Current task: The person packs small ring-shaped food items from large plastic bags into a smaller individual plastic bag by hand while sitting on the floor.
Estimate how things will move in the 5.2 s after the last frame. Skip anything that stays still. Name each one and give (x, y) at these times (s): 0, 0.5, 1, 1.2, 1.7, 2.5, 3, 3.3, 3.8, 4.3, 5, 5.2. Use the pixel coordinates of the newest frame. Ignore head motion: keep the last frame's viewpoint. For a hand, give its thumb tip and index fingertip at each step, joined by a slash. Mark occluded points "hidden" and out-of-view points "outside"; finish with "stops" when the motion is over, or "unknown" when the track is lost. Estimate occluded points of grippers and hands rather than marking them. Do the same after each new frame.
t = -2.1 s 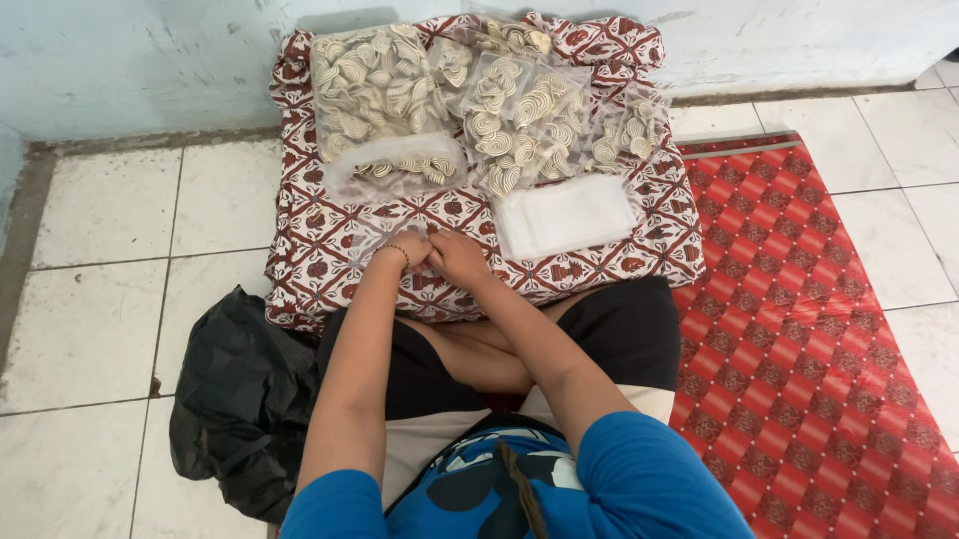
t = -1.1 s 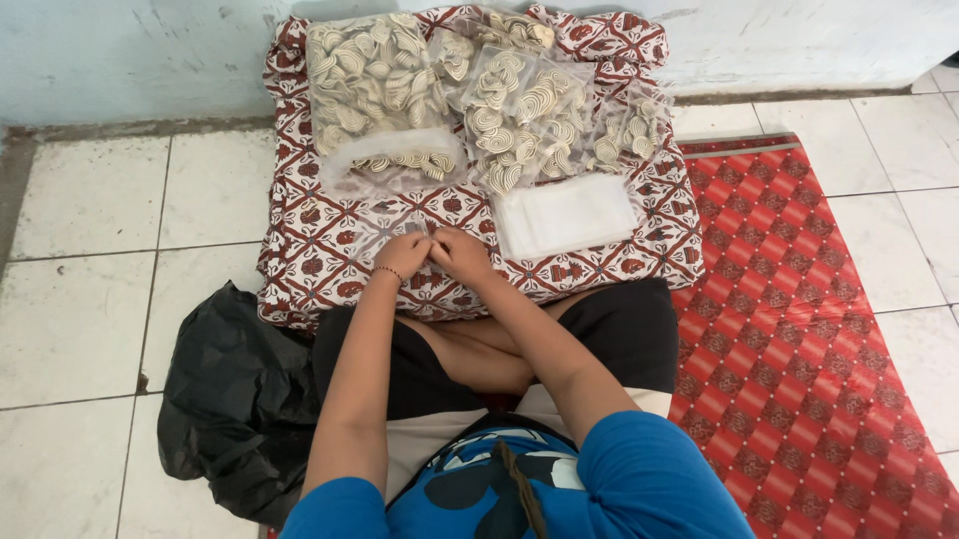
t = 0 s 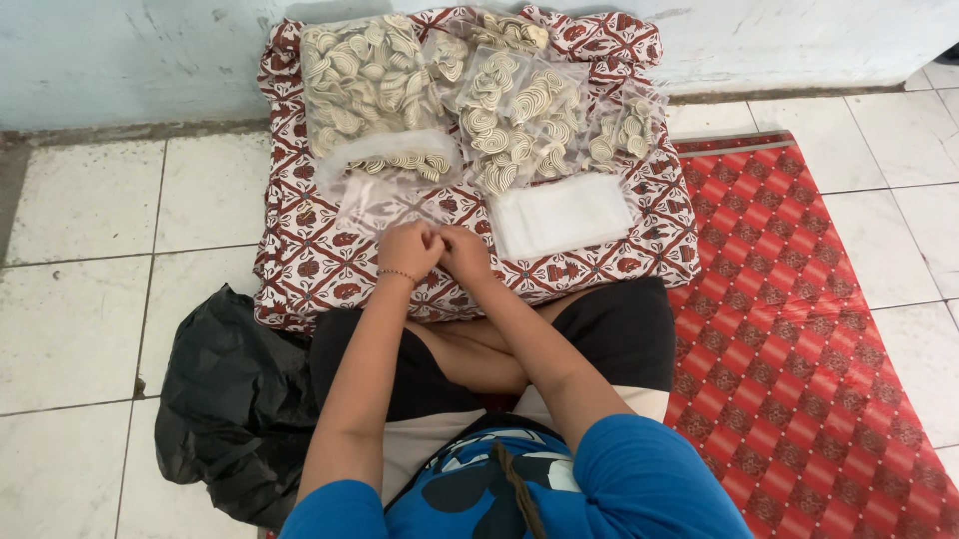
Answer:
small clear plastic bag: (381, 210) (376, 231) (374, 241) (373, 243) (373, 244) (385, 234) (386, 236) (385, 235) (388, 231) (396, 226) stops
left hand: (439, 240)/(427, 249) (436, 273)/(441, 202) (438, 263)/(441, 210) (437, 261)/(431, 212) (438, 267)/(430, 217) (356, 251)/(329, 235) (349, 255)/(336, 244) (344, 249)/(337, 251) (345, 246)/(341, 247) (356, 244)/(348, 247) stops
right hand: (430, 248)/(432, 238) (423, 252)/(427, 242) (425, 255)/(433, 248) (416, 260)/(425, 244) (418, 264)/(420, 232) (422, 259)/(425, 222) (421, 258)/(423, 223) (425, 253)/(425, 223) (439, 236)/(430, 227) (440, 231)/(437, 229) stops

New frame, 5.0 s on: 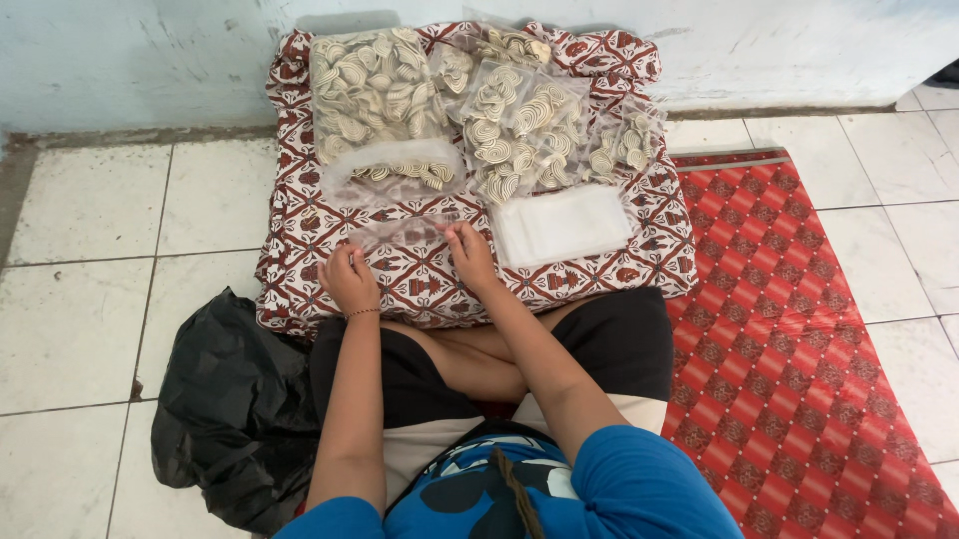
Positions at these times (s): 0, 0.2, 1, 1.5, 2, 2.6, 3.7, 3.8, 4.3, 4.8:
left hand: (357, 249)/(354, 250) (360, 249)/(357, 250) (371, 254)/(361, 253) (361, 253)/(358, 251) (384, 251)/(365, 247) (358, 252)/(357, 255) (365, 256)/(358, 253) (365, 256)/(359, 254) (357, 252)/(360, 252) (355, 255)/(359, 255)

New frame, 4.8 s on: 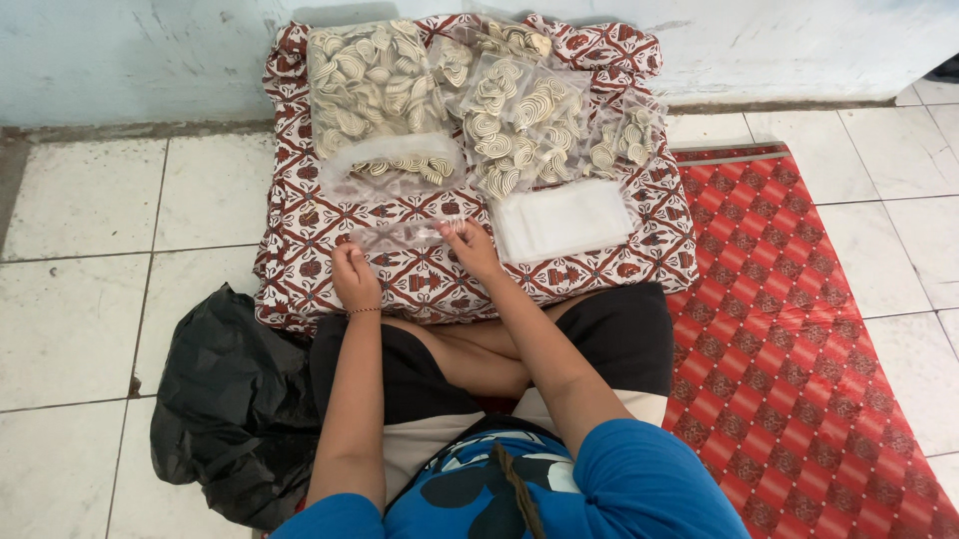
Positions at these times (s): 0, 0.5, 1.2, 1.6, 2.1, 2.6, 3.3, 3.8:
small clear plastic bag: (400, 237) (399, 237) (390, 226) (390, 233) (390, 233) (388, 233) (368, 221) (365, 227)
left hand: (354, 251)/(358, 251) (421, 256)/(396, 223) (429, 239)/(420, 201) (436, 243)/(424, 204) (432, 248)/(423, 204) (424, 239)/(415, 201) (401, 226)/(390, 190) (406, 228)/(386, 194)
right hand: (444, 229)/(442, 236) (432, 239)/(437, 240) (441, 229)/(439, 238) (434, 235)/(433, 239) (440, 225)/(431, 232) (446, 224)/(433, 228) (422, 196)/(422, 200) (428, 197)/(422, 196)

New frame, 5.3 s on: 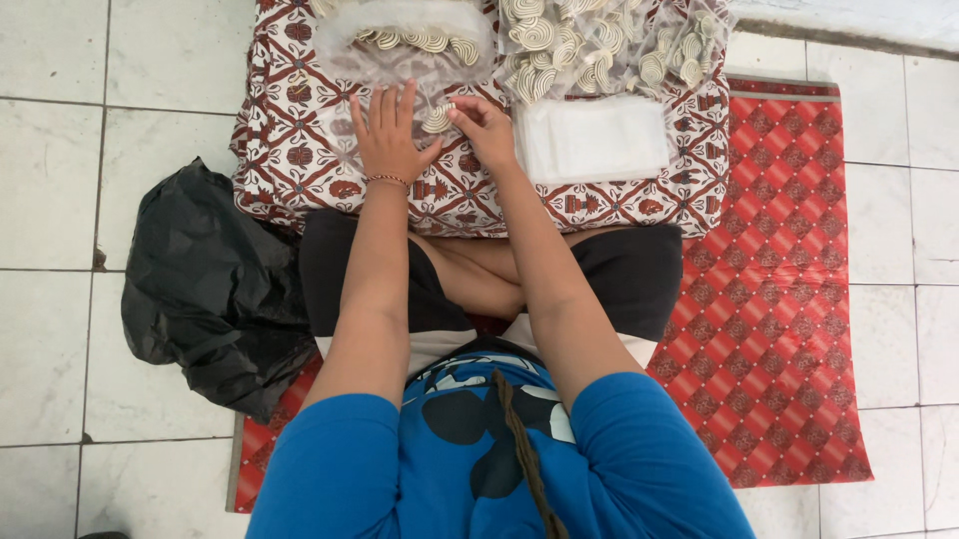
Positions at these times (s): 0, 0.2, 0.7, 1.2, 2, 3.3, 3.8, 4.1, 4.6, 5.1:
small clear plastic bag: (390, 123) (391, 124) (383, 144) (375, 172) (382, 161) (373, 115) stops
spiral-striped cracker: (437, 118) (436, 122) (423, 144) (415, 163) (410, 158) (407, 99) stops
left hand: (443, 137)/(410, 81) (442, 140)/(409, 85) (437, 159)/(402, 109) (431, 176)/(397, 130) (436, 172)/(400, 123) (433, 120)/(389, 71) stops
right hand: (448, 115)/(450, 103) (447, 116)/(446, 106) (437, 133)/(436, 124) (432, 153)/(434, 148) (439, 147)/(438, 142) (387, 53)/(402, 61) (392, 55)/(400, 58) (396, 53)/(404, 57) (407, 36)/(415, 51) (427, 49)/(431, 39)

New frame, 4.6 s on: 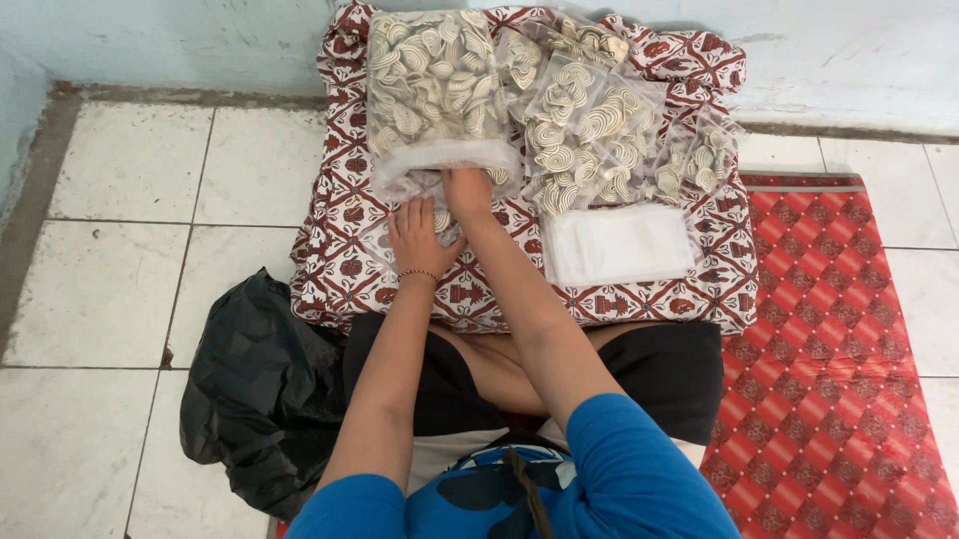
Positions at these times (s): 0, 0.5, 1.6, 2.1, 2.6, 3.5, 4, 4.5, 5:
spiral-striped cracker: hidden (471, 178) (459, 211) (466, 223) (467, 228) (451, 239) hidden hidden hidden
left hand: (465, 238)/(431, 199) (461, 238)/(430, 197) (472, 251)/(452, 211) (475, 252)/(449, 194) (472, 247)/(446, 200) (470, 241)/(450, 202) (467, 246)/(452, 207) (465, 242)/(442, 204) (465, 241)/(441, 204)
right hand: (444, 170)/(451, 179) (461, 182)/(464, 173) (460, 211)/(460, 213) (464, 224)/(461, 224) (467, 229)/(470, 211) (461, 234)/(458, 230) (469, 228)/(452, 238) (472, 229)/(467, 223) (475, 230)/(472, 217)

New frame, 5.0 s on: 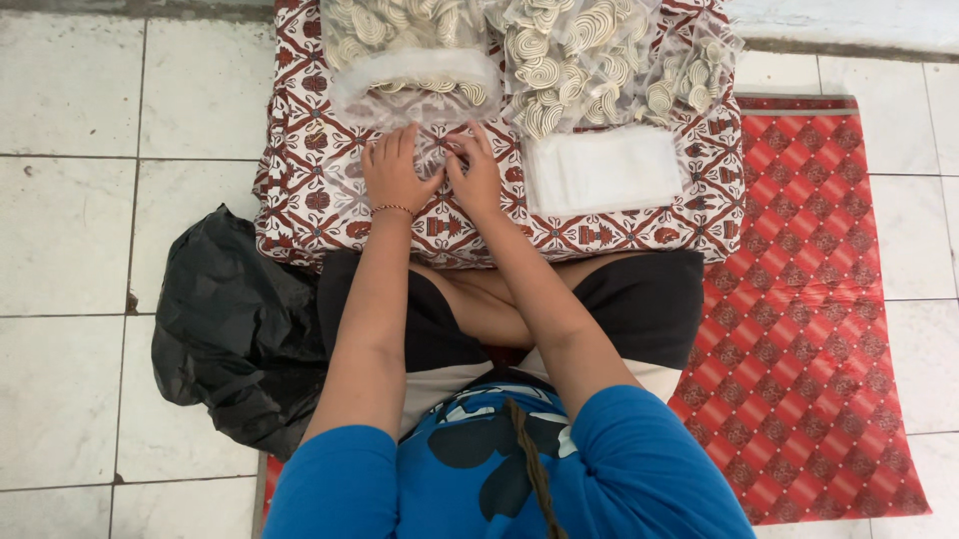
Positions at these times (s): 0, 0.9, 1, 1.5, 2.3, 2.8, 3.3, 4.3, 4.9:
spiral-striped cracker: hidden (460, 95) (460, 95) (460, 95) (467, 110) (476, 137) (454, 148) (433, 164) (433, 164)
left hand: (441, 168)/(413, 125) (443, 167)/(413, 128) (442, 166)/(414, 126) (444, 167)/(414, 127) (444, 168)/(416, 127) (442, 169)/(414, 127) (440, 169)/(413, 129) (448, 179)/(424, 132) (451, 181)/(432, 132)
right hand: (451, 154)/(448, 139) (454, 145)/(454, 118) (454, 144)/(454, 119) (451, 144)/(450, 113) (464, 136)/(457, 122) (460, 142)/(471, 117) (455, 149)/(454, 136) (442, 164)/(440, 155) (443, 166)/(443, 159)

